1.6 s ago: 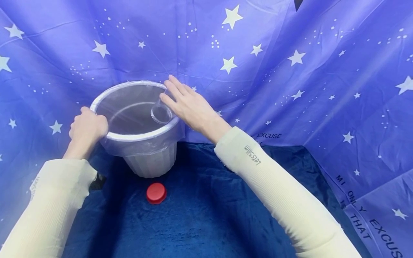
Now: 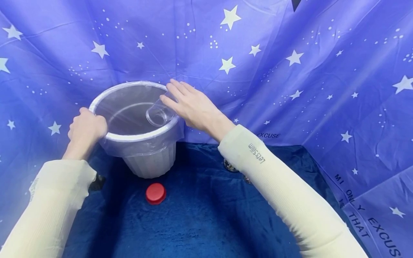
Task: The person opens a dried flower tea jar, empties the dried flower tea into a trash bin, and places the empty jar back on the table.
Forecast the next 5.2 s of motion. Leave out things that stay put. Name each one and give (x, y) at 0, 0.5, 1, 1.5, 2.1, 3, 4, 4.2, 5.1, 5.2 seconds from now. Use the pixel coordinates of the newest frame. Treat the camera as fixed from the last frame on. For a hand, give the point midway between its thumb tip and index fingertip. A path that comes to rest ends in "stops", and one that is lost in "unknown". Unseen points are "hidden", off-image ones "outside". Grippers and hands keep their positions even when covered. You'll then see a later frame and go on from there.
empty clear plastic jar: (163, 110) (163, 110) (167, 107) (176, 102) (194, 96) (221, 88) (231, 112) (230, 119) (224, 134) (222, 137)
right hand: (177, 101) (179, 100) (184, 99) (193, 103) (206, 101) (229, 97) (236, 118) (235, 123) (229, 141) (227, 144)

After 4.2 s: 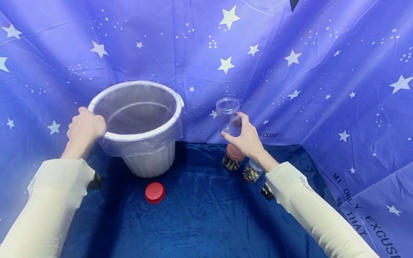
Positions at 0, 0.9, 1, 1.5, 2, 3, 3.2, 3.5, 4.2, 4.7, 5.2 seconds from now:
empty clear plastic jar: (228, 118) (223, 133) (221, 136) (214, 152) (213, 161) (214, 170) stops
left hand: (92, 115) (91, 116) (91, 116) (92, 115) (92, 115) (91, 115) (91, 115) (91, 116) (93, 117) (92, 115) (105, 119)
right hand: (234, 122) (228, 140) (226, 143) (219, 158) (218, 164) (218, 174) (219, 175) (219, 175) (220, 175) (223, 176) (226, 176)

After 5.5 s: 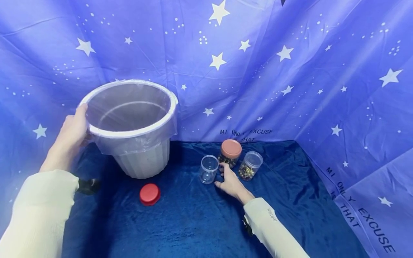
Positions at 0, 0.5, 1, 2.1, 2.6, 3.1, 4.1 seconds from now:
left hand: (93, 114) (89, 123) (90, 144) (152, 181) (174, 179) (188, 176) (199, 172)
right hand: (222, 174) (224, 172) (227, 172) (231, 168) (243, 153) (259, 151) (258, 170)

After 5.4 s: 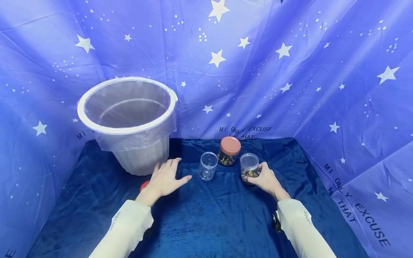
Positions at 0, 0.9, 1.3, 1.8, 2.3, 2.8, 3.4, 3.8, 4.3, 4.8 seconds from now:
clear jar of dried flower tea: (250, 170) (249, 154) (240, 150) (230, 154) (223, 160) (223, 162) (223, 166) (220, 171) (220, 174) (219, 175)
clear plastic screw lid: (249, 161) (245, 146) (234, 144) (223, 148) (213, 157) (212, 159) (212, 164) (212, 169) (211, 173) (212, 173)
left hand: (190, 167) (195, 166) (197, 161) (207, 154) (217, 157) (219, 158) (220, 161) (219, 167) (220, 172) (218, 171)
right hand: (257, 174) (253, 158) (246, 155) (237, 157) (230, 165) (228, 166) (226, 170) (225, 175) (225, 177) (222, 180)

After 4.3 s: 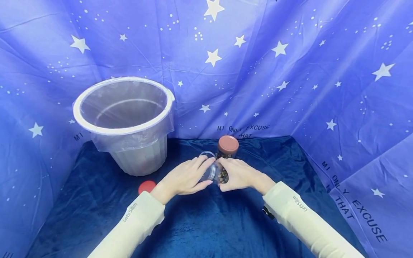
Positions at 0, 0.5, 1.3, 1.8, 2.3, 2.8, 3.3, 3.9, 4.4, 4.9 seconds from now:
left hand: (218, 171) (216, 170) (215, 168) (213, 170) (211, 163) (215, 166) (216, 176) (217, 175) (217, 175) (215, 172)

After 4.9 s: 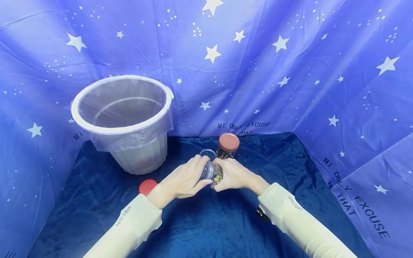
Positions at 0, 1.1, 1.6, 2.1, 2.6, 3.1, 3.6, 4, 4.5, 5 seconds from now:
left hand: (215, 170) (208, 166) (214, 171) (211, 172) (213, 173) (211, 171) (208, 169) (213, 161) (212, 171) (213, 176)

